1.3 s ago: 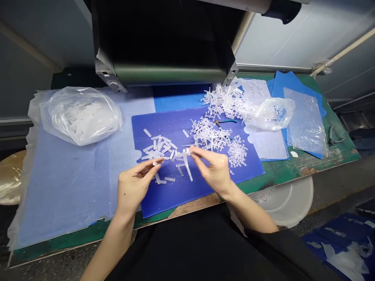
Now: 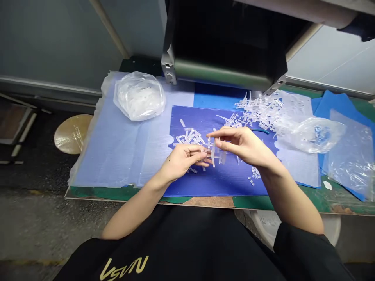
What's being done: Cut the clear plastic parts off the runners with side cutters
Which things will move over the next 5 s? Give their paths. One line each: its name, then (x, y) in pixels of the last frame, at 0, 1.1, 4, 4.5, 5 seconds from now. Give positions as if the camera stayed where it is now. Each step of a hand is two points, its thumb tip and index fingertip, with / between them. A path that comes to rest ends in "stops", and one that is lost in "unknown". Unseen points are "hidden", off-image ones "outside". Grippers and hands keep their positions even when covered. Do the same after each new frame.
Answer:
clear plastic runner: (212, 149) (207, 143) hidden hidden hidden
pile of tiny clear plastic parts: (255, 173) (255, 173) (255, 173) (255, 173) (278, 178)
left hand: (209, 151)/(211, 151) (189, 147)/(186, 140) unknown
right hand: (215, 146)/(207, 139) (215, 145)/(210, 139) (335, 119)/(318, 127) (315, 127)/(312, 127) (256, 174)/(249, 165)

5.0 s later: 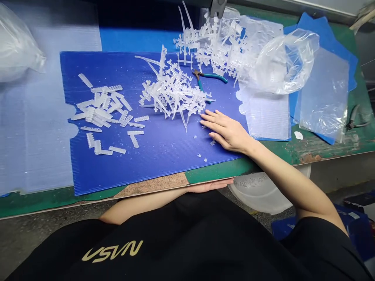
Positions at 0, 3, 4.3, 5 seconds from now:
left hand: (219, 163)/(229, 167) outside (251, 207)/(248, 208) (260, 216)/(262, 213)
right hand: (211, 137)/(199, 127) (302, 261)/(286, 243) (254, 122)/(245, 114) (254, 129)/(256, 120)

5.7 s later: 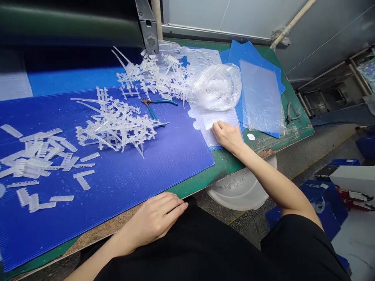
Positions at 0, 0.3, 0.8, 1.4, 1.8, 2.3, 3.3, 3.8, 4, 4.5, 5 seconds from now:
left hand: (180, 210)/(188, 207) (177, 211)/(185, 207) (168, 206)/(175, 202) (162, 213)/(169, 212) (160, 212)/(166, 210) (140, 212)/(144, 210) (38, 115)/(48, 101) (51, 100)/(67, 88) (46, 95)/(66, 87) (5, 16)/outside unknown
right hand: (212, 133)/(215, 129) (214, 134)/(217, 128) (215, 78)/(217, 79) (214, 128)/(217, 121) (217, 127)/(221, 121) (220, 139)/(227, 138) (147, 81)/(149, 75) (118, 81)/(107, 73) (109, 95)/(101, 100) (109, 60)/(109, 58) outside

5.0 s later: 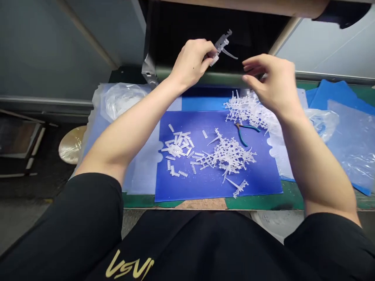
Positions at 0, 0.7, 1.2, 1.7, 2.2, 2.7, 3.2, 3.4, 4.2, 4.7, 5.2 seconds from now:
clear plastic runner: (207, 103) (177, 192) (164, 172) (162, 166) (184, 175) hidden hidden hidden hidden hidden hidden
clear plastic runner: hidden hidden hidden hidden hidden hidden hidden (274, 116) (167, 172) (162, 167) (172, 166)
right hand: (241, 80)/(238, 67) (179, 194)/(181, 186) (167, 174)/(169, 169) (168, 169)/(165, 160) (193, 178)/(187, 167) (274, 136)/(270, 125) unknown

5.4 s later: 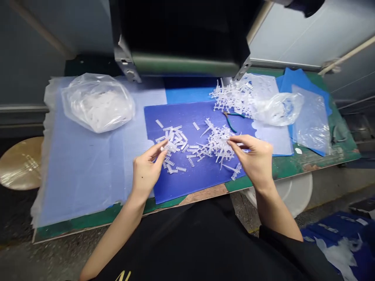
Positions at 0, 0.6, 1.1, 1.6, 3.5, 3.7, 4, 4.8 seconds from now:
clear plastic runner: hidden hidden hidden hidden (198, 98) (191, 106) (183, 117) (183, 117)
left hand: (169, 151)/(166, 138) (176, 149)/(176, 138) (191, 127)/(194, 120) (186, 130)/(191, 124) (194, 100)/(190, 105) (167, 114)/(168, 118) (152, 136)/(156, 137) (166, 163)/(171, 150)
right hand: (228, 140)/(224, 139) (225, 100)/(220, 99) (245, 109)/(241, 105) (235, 96)/(231, 99) (210, 96)/(203, 100) unknown

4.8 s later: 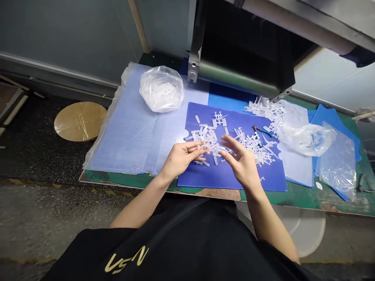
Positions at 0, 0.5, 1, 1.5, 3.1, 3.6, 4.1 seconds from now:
clear plastic runner: (212, 148) (201, 158) (206, 143) (215, 146) hidden hidden (210, 149)
left hand: (208, 149)/(208, 142) (199, 156)/(198, 152) (201, 145)/(197, 141) (212, 143)/(208, 139) unknown
right hand: (217, 152)/(217, 139) (206, 161)/(204, 155) (213, 145)/(214, 133) (228, 151)/(225, 144) unknown

